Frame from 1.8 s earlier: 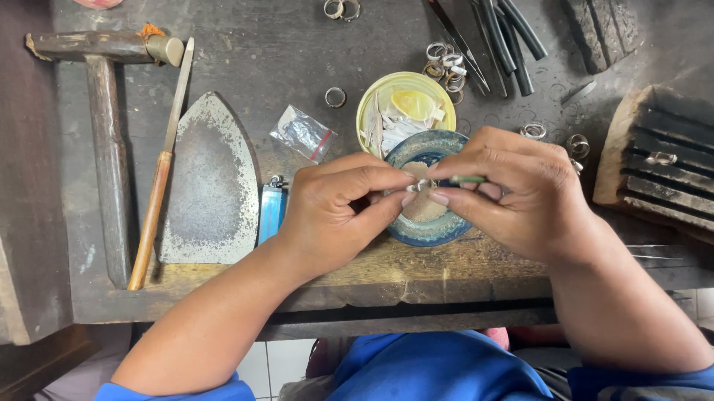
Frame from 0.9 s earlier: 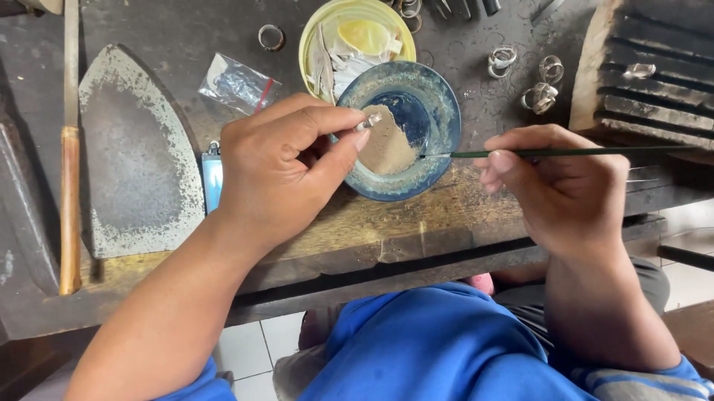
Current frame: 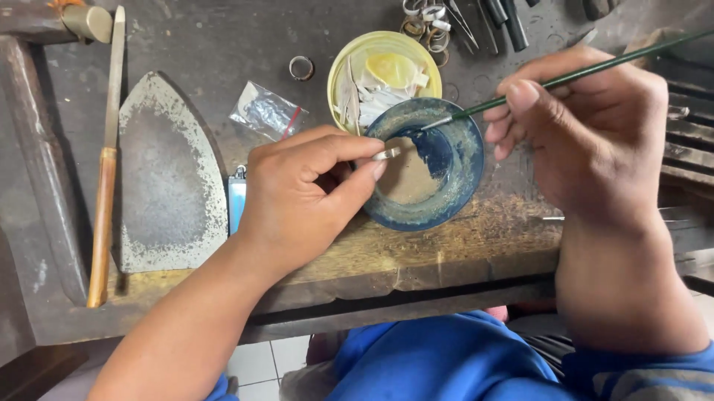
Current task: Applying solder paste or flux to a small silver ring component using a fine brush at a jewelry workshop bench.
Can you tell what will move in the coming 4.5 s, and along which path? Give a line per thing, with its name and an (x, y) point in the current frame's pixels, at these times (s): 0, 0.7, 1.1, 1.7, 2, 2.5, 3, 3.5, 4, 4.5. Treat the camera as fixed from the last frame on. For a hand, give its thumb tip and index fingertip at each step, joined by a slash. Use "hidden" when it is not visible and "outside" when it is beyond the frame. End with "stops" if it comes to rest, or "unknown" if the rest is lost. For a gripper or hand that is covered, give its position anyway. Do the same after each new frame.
fine green paintbrush: (563, 80) (552, 72) (553, 71) (558, 143) (555, 146) (555, 147) (562, 81) (555, 85) (555, 165) (548, 172)
left hand: (378, 158)/(383, 149) (380, 159)/(385, 148) (383, 158)/(386, 150) (384, 163)/(385, 154) (384, 162)/(385, 156) (385, 161)/(386, 153) (383, 162)/(387, 158) (382, 161)/(387, 157) (386, 162)/(388, 165) (388, 164)/(386, 165)
right hand: (512, 82)/(513, 86) (483, 82)/(491, 92) (490, 82)/(498, 93) (507, 142)/(508, 140) (496, 142)/(508, 131) (501, 142)/(505, 135) (488, 97)/(492, 108) (490, 101)/(492, 111) (502, 154)/(518, 140) (483, 161)/(501, 148)

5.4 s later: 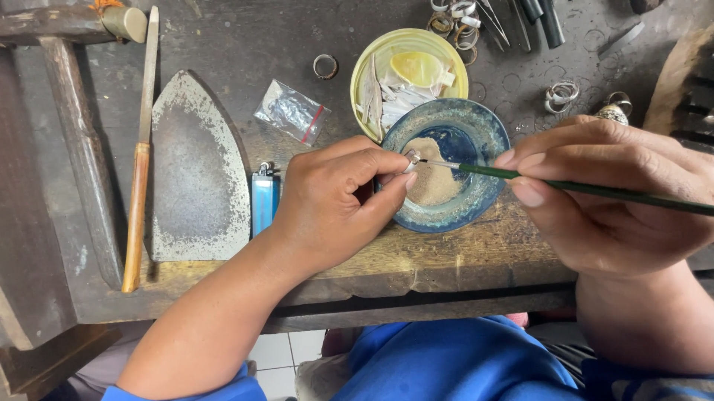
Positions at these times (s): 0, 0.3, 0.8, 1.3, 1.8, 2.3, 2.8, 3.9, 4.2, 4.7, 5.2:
small silver ring: (412, 160) (412, 162) (412, 162) (412, 162) (403, 156) (393, 166) (386, 163) (375, 140) (376, 139) (377, 140) (378, 150)
fine green paintbrush: (575, 186) (575, 191) (578, 190) (580, 188) (582, 109) hidden hidden (532, 75) (532, 78) (538, 76) (537, 131)
left hand: (406, 170)/(408, 173) (406, 169)/(408, 176) (405, 169)/(409, 172) (404, 169)/(408, 172) (397, 168)/(393, 171) (387, 165)/(383, 192) (379, 155)/(369, 187) (368, 141)/(366, 170) (370, 140)/(367, 169) (372, 141)/(366, 171) (375, 142)/(364, 176)
right hand: (512, 170)/(531, 158) (510, 174)/(531, 161) (511, 171)/(528, 161) (526, 172)/(536, 161) (491, 147)/(508, 154) outside/(675, 196) (640, 237)/(639, 199) (495, 82)/(500, 82) (492, 85)/(497, 83) (493, 85)/(500, 89) (515, 134)/(531, 115)

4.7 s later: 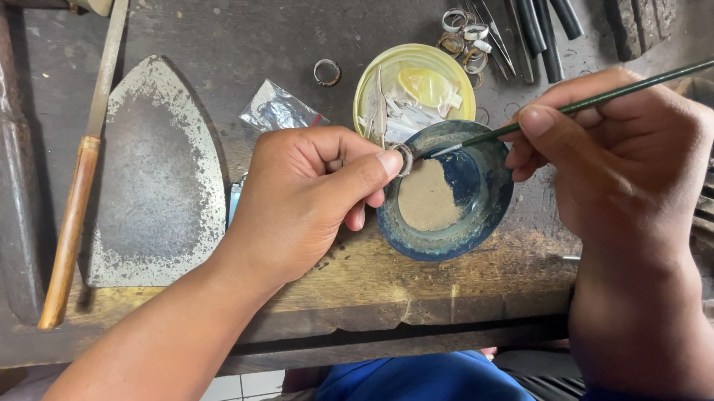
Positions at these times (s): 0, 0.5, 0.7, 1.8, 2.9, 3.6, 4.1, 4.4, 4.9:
small silver ring: (400, 159) (401, 171) (403, 171) (397, 173) (405, 155) (409, 154) (413, 156) (414, 156) (423, 159)
fine green paintbrush: (575, 107) (592, 164) (593, 181) (570, 191) (589, 188) (587, 132) (579, 130) (581, 131) (606, 163)
left hand: (394, 160)/(385, 193) (398, 161)/(383, 199) (399, 161)/(390, 195) (398, 160)/(388, 194) (403, 168)/(407, 187) (404, 170)/(406, 181) (411, 171)/(415, 171) (413, 172)/(415, 172) (419, 177)/(421, 171)
right hand: (524, 112)/(529, 117) (570, 165)/(580, 147) (542, 174)/(564, 156) (512, 178)/(536, 169) (527, 170)/(552, 163) (532, 127)/(533, 142) (520, 125)/(523, 136) (520, 124)/(526, 138) (566, 157)/(574, 148)

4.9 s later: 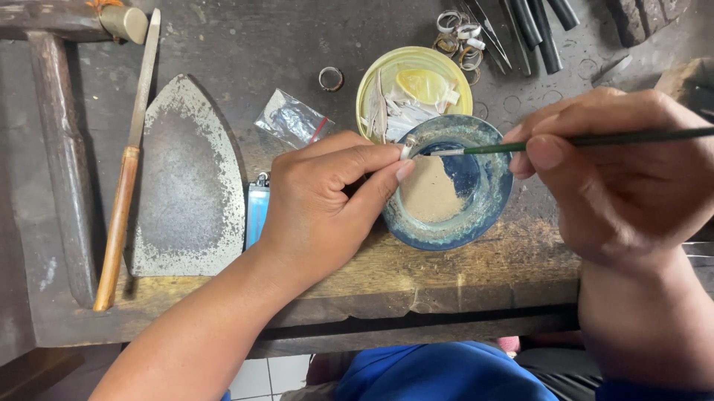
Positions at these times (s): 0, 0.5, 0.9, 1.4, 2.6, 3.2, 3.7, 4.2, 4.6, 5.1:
small silver ring: (408, 148) (411, 152) (412, 151) (412, 150) (402, 146) (401, 150) (400, 151) (431, 167) (445, 187) (442, 180)
fine green paintbrush: (575, 141) (583, 163) (575, 161) (574, 166) (566, 174) (557, 175) (560, 176) (576, 153) (536, 173) (538, 170)
left hand: (406, 165)/(408, 159) (407, 167)/(411, 154) (407, 167)/(411, 154) (406, 167)/(409, 154) (400, 163)/(404, 158) (397, 159)/(396, 182) (397, 159)/(397, 182) (417, 180)/(425, 167) (418, 195)/(437, 180) (425, 203)/(423, 192)
right hand: (537, 139)/(546, 130) (522, 153)/(528, 139) (520, 148)/(533, 136) (516, 147)/(532, 139) (521, 156)/(535, 150) (510, 154)/(525, 149) (524, 165)/(536, 153) (508, 138)/(492, 110) (454, 178)/(449, 152) (454, 176)/(459, 144)

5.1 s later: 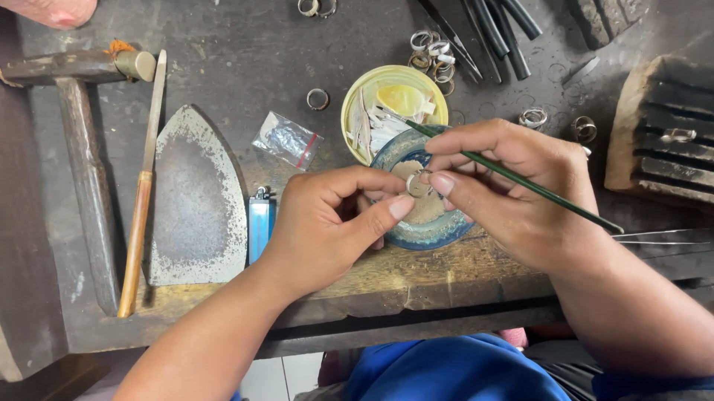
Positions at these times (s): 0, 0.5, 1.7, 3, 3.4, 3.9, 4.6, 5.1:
small silver ring: (419, 184) (402, 182) (390, 196) (388, 188) stops
fine green paintbrush: (502, 170) (493, 163) (597, 211) (531, 98) (530, 100) (533, 98) (519, 165) (515, 167)
left hand: (405, 205)/(405, 196) (395, 189)/(397, 203) (387, 187)/(380, 215) (385, 179)/(379, 209) (386, 180)/(380, 207) (384, 178)/(379, 207) (384, 175)/(371, 212) (384, 176)/(370, 213)
right hand: (430, 180)/(432, 151) (436, 177)/(435, 143) (569, 174)/(552, 184) (480, 105)/(488, 117) (479, 106)/(487, 118) (481, 105)/(491, 116) (480, 168)/(490, 154) (478, 171)/(484, 155)

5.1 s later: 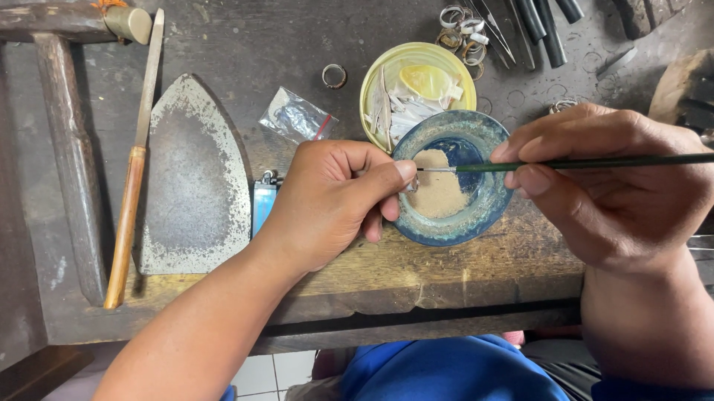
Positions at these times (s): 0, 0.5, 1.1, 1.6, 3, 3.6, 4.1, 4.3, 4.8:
small silver ring: (412, 180) (412, 181) (418, 168) (422, 158) (418, 158) (418, 159) (421, 159) stops
fine green paintbrush: (569, 164) (568, 167) (589, 107) (587, 106) (584, 151) (581, 155) (583, 152) (586, 115) (580, 110)
left hand: (412, 166)/(395, 207) (411, 169)/(395, 206) (412, 172)/(411, 198) (414, 169)/(416, 178) stops
right hand: (524, 166)/(532, 149) (523, 168)/(535, 150) (536, 105)/(539, 117) (523, 108)/(531, 119) (530, 150)/(536, 142) (525, 153)/(533, 146) (547, 154)/(552, 135) (542, 113)/(540, 121) (525, 111)/(532, 122)

